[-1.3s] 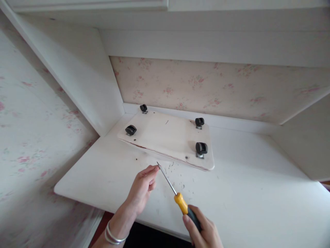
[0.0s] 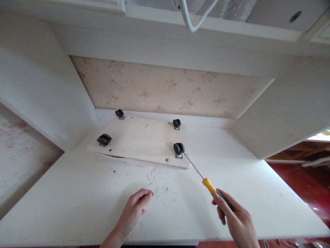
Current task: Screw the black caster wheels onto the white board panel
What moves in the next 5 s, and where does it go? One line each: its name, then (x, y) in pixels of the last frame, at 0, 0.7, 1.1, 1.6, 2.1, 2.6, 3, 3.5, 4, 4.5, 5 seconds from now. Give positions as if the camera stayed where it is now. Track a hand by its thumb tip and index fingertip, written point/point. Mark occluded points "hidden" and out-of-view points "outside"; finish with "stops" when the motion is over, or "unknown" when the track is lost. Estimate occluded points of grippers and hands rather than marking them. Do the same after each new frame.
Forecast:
yellow and black screwdriver: (206, 183) (206, 176) (217, 170) (216, 154) (211, 151) (201, 141) (196, 138) (196, 139) (194, 138) stops
left hand: (154, 193)/(154, 199) (151, 193)/(153, 198) (150, 193)/(153, 197) (150, 194)/(151, 193) stops
right hand: (216, 194)/(213, 193) (213, 188)/(211, 187) (227, 178)/(225, 175) (227, 156)/(226, 155) (220, 151)/(219, 149) (203, 136)/(200, 132) (190, 128)/(190, 121) (189, 131)/(193, 121) (191, 133)/(190, 120) (189, 130)/(193, 120) (189, 133)/(191, 121)

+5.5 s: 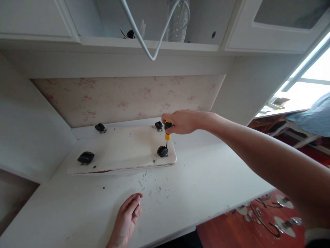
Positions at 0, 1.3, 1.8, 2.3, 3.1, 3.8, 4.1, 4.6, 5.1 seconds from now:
yellow and black screwdriver: (168, 136) (169, 137) (171, 137) (173, 137) (175, 138) (175, 138) (175, 141) (175, 139) (173, 138)
left hand: (139, 197)/(141, 196) (161, 173)/(161, 169) (159, 174)/(155, 170) (159, 173)/(155, 170) (159, 173)/(156, 170) (158, 173)/(156, 170) (158, 173)/(157, 170) (156, 171)/(155, 169) (153, 171)/(155, 168)
right hand: (164, 131)/(164, 123) (167, 132)/(164, 124) (167, 133)/(166, 124) (166, 131)/(169, 122) (162, 128)/(170, 122) (168, 131)/(173, 124) (168, 131)/(173, 128) (173, 131)/(167, 122) (166, 133)/(168, 122)

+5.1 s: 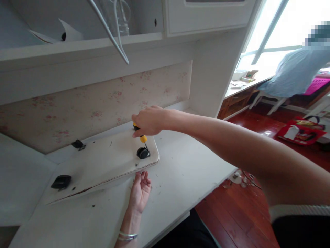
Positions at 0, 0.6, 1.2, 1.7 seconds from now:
yellow and black screwdriver: (143, 138) (144, 138) (142, 142) (132, 144)
right hand: (132, 135)/(136, 123) (127, 130)/(143, 126) (136, 126)/(148, 127) (126, 132)/(139, 130)

